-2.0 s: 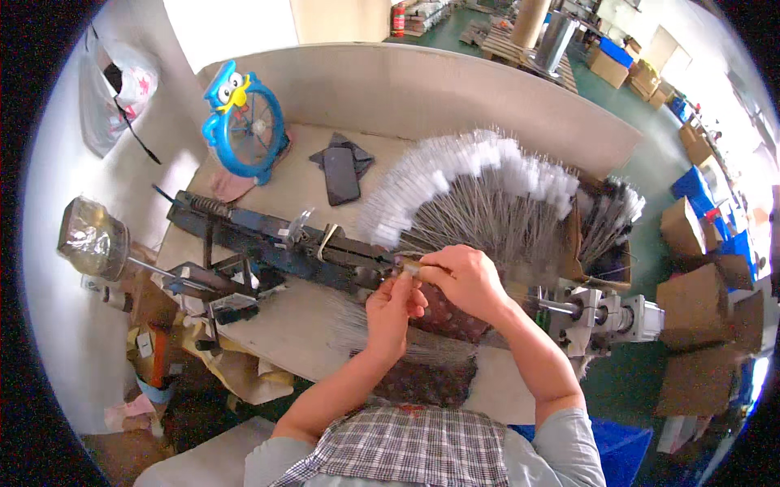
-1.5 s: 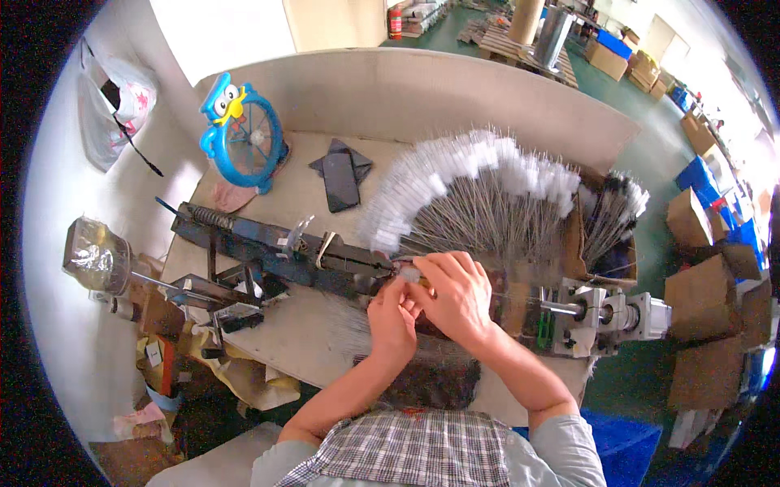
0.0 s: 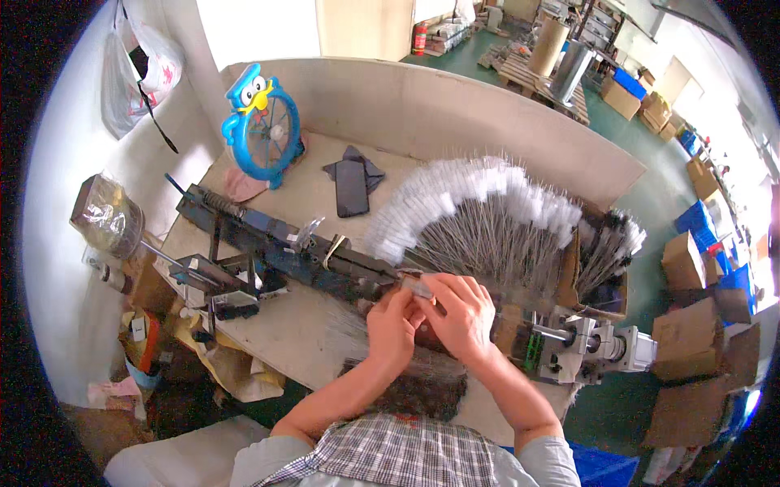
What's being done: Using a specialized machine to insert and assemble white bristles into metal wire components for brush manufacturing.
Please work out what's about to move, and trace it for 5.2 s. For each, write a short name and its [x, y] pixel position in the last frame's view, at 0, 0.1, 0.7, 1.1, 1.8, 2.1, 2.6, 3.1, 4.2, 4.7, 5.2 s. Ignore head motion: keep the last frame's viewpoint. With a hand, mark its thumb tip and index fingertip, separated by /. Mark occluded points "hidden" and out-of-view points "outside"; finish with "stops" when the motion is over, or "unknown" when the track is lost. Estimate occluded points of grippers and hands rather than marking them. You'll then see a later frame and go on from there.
yellow brass bristle holder: [416, 289] [416, 285] [416, 294] [412, 297] [412, 297] [412, 297] [412, 297] [412, 297] [412, 297] [412, 297] [410, 308]
white machine lever handle: [399, 317] [399, 317] [399, 317] [399, 317] [399, 317] [401, 306] [323, 285] [323, 285] [318, 285] [395, 319] [384, 315]
white-bristled wire brush: [416, 286] [415, 282] [427, 290] [445, 292] [445, 292] [445, 292] [445, 292] [450, 340] hidden hidden hidden
thin folded metal wire: hidden hidden hidden hidden hidden [451, 350] [545, 262] [504, 261] [483, 310] [469, 305] [451, 299]
left hand: [405, 291]/[412, 287] [406, 291]/[412, 287] [369, 285]/[412, 286] [274, 314]/[284, 315] [303, 322]/[312, 319] [409, 299]/[421, 307] [441, 367]/[446, 378] [465, 296]/[464, 295] [313, 281]/[344, 301] [397, 305]/[397, 311] [350, 302]/[344, 297]
right hand: [425, 302]/[427, 281] [426, 301]/[426, 282] [451, 314]/[451, 307] [463, 353]/[464, 344] [480, 358]/[478, 354] [482, 361]/[477, 350] [587, 324]/[589, 306] [530, 301]/[528, 293] [394, 286]/[401, 284] [425, 298]/[424, 292] [424, 319]/[420, 316]

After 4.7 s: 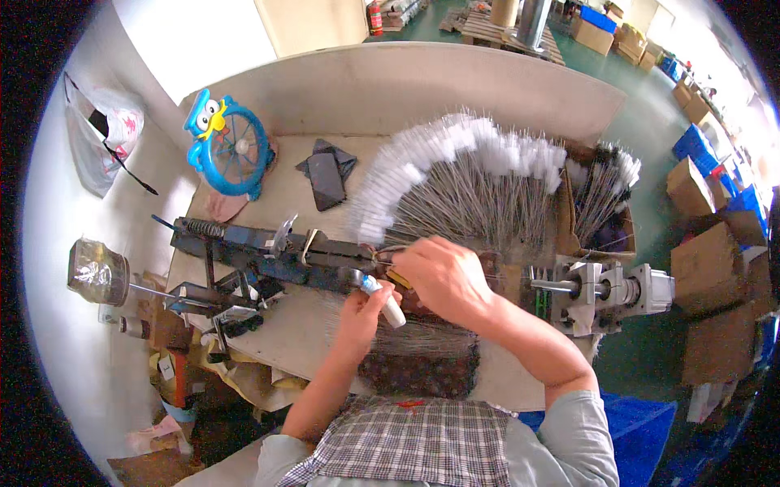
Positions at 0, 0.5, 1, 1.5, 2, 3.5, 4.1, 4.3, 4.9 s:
yellow brass bristle holder: [397, 279] [407, 287] [410, 296] [442, 266] [462, 273] [392, 259] [401, 266] stops
white-bristled wire brush: hidden hidden [262, 305] [420, 273] [446, 275] [389, 263] stops
thin folded metal wire: [454, 274] [431, 272] stops
left hand: [388, 287]/[390, 292] [344, 293]/[339, 290] [266, 306]/[272, 307] [417, 283]/[423, 281] [440, 276]/[444, 273] [387, 271]/[389, 271] [388, 272]/[397, 266] [392, 273]/[397, 266] [398, 270]/[396, 266]
right hand: [409, 274]/[406, 269] [422, 295]/[417, 293] [425, 298]/[416, 289] [458, 269]/[456, 259] [480, 276]/[476, 267] [407, 280]/[403, 263] [406, 279]/[404, 254] [412, 279]/[412, 255] [414, 278]/[411, 260]

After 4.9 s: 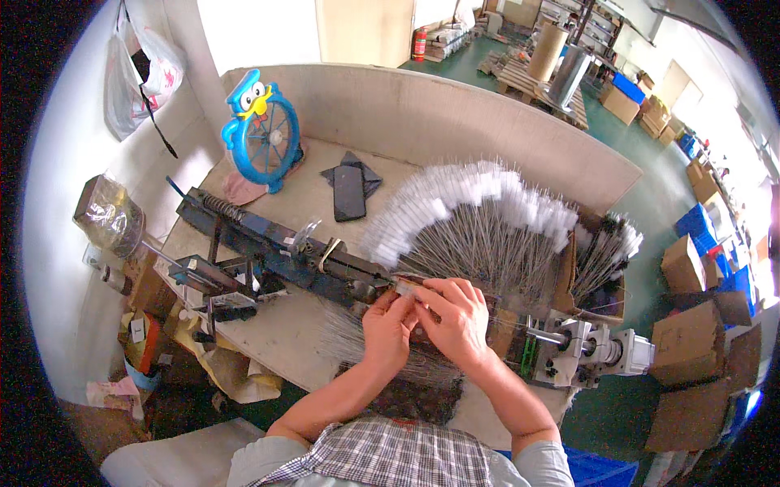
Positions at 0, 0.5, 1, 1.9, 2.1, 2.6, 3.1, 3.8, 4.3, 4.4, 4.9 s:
yellow brass bristle holder: [408, 290] [410, 297] [407, 308] [407, 308] [407, 308] [407, 308] [407, 308] [407, 308] [407, 308] [407, 308] [417, 321]
white machine lever handle: [379, 319] [379, 319] [379, 319] [389, 322] [364, 301] [381, 319] [381, 319] [314, 292] [390, 322] [389, 323] [380, 320]
white-bristled wire brush: [406, 287] [415, 295] [425, 297] [425, 297] [425, 297] [424, 315] hidden hidden hidden hidden hidden
thin folded metal wire: hidden hidden hidden hidden hidden [515, 249] [483, 289] [477, 316] [451, 306] [445, 304] [445, 304]
left hand: [406, 296]/[405, 292] [366, 290]/[404, 290] [299, 319]/[311, 317] [398, 327]/[395, 319] [346, 279]/[373, 297] [492, 338]/[489, 328] [462, 299]/[460, 298] [319, 298]/[341, 314] [398, 316]/[395, 319] [397, 316]/[394, 313] [290, 300]/[296, 302]
right hand: [421, 306]/[423, 289] [446, 321]/[445, 313] [439, 361]/[438, 352] [467, 386]/[459, 378] [479, 388]/[474, 375] [547, 316]/[544, 308] [513, 323]/[515, 318] [392, 291]/[397, 288] [417, 299]/[415, 289] [432, 322]/[427, 318] [414, 328]/[418, 320]

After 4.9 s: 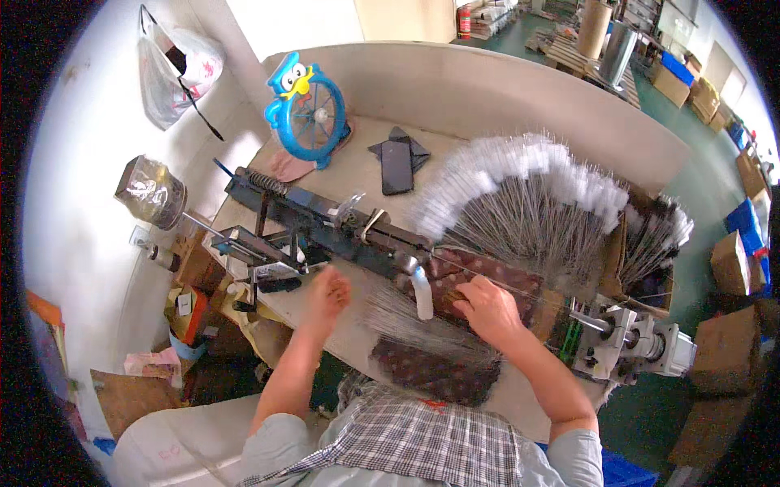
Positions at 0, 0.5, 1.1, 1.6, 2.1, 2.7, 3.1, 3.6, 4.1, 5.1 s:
yellow brass bristle holder: [459, 296] [460, 312] [506, 286] [461, 253] [452, 263] [447, 262] [452, 264] [453, 264] [453, 265] [450, 274]
white-bristled wire brush: hidden [307, 266] [484, 278] [456, 261] [444, 259] [445, 260] [448, 261] [448, 259] [450, 261] [472, 273]
left hand: [335, 271]/[341, 275] [308, 271]/[315, 273] [477, 284]/[482, 286] [446, 266]/[453, 273] [431, 256]/[454, 266] [441, 268]/[444, 268] [446, 268]/[447, 268] [444, 266]/[447, 269] [425, 260]/[447, 260] [251, 289]/[263, 293]
right hand: [457, 303]/[461, 295] [476, 318]/[469, 303] [517, 292]/[518, 281] [475, 259]/[477, 251] [461, 268]/[464, 259] [460, 282]/[458, 264] [459, 280]/[464, 255] [464, 282]/[463, 263] [471, 283]/[479, 260] [506, 351]/[509, 342]

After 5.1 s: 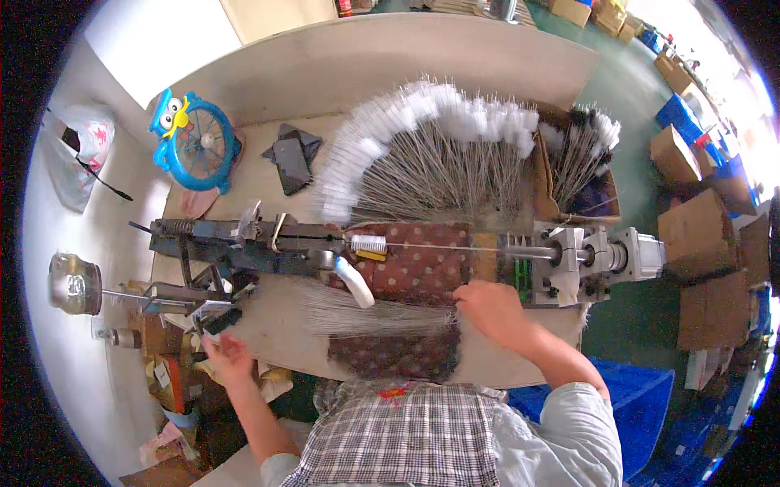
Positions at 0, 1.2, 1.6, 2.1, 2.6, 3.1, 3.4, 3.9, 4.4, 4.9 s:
white machine lever handle: [353, 280] [286, 276] [283, 274] [283, 274] [283, 274] [283, 274] [283, 274] [283, 274] [350, 280] [344, 274]
thin folded metal wire: [439, 248] [439, 248] [439, 248] [423, 217] hidden hidden hidden hidden hidden hidden
thin folded metal wire: hidden [417, 301] [481, 303] [439, 204] [378, 243] [420, 251] [420, 259] [415, 247] [444, 246] [425, 244]
left hand: [203, 335]/[215, 334] [280, 280]/[311, 289] [393, 322]/[407, 325] [428, 237]/[428, 236] [402, 311]/[400, 296] [351, 263]/[364, 254] [343, 260]/[354, 258] [337, 276]/[352, 278] [363, 273]/[357, 288] [371, 279]/[369, 275]
right hand: [460, 309]/[459, 299] [475, 306]/[465, 294] [538, 308]/[536, 302] [520, 233]/[510, 224] [415, 249]/[416, 244] [369, 264]/[371, 263] [414, 262]/[413, 258] [399, 249]/[390, 243] [358, 242]/[356, 237] [395, 284]/[388, 278]

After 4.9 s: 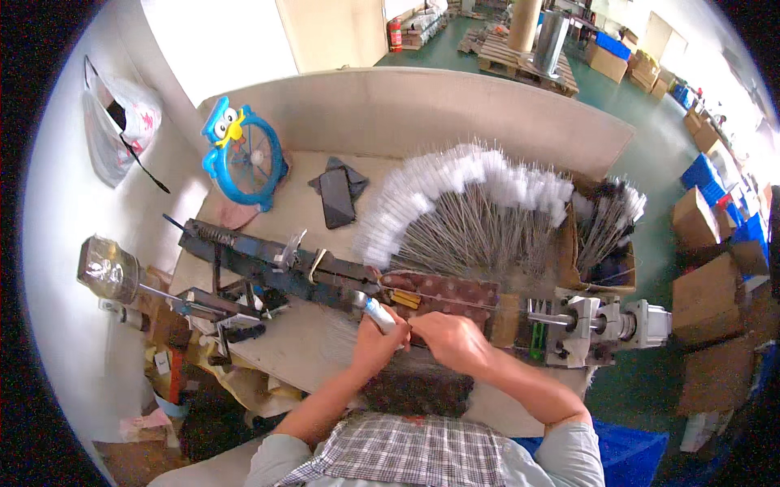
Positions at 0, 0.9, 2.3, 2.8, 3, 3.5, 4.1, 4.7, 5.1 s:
yellow brass bristle holder: [406, 298] [414, 328] [403, 284] [400, 292] [408, 291] [404, 289] stops
white bristle tuft: hidden [279, 312] [398, 287] stops
left hand: [400, 322]/[398, 318] [274, 315]/[280, 319] [394, 294]/[404, 299] [372, 289]/[396, 291] [383, 291]/[398, 291] [399, 294]/[400, 296] [396, 294]/[402, 291] stops
right hand: [423, 331]/[417, 324] [428, 334]/[420, 322] [410, 288]/[413, 279] [396, 300]/[402, 282] [409, 296]/[414, 277] [423, 304]/[420, 287] [417, 305]/[417, 283] [415, 302]/[410, 286] [413, 302]/[408, 284]

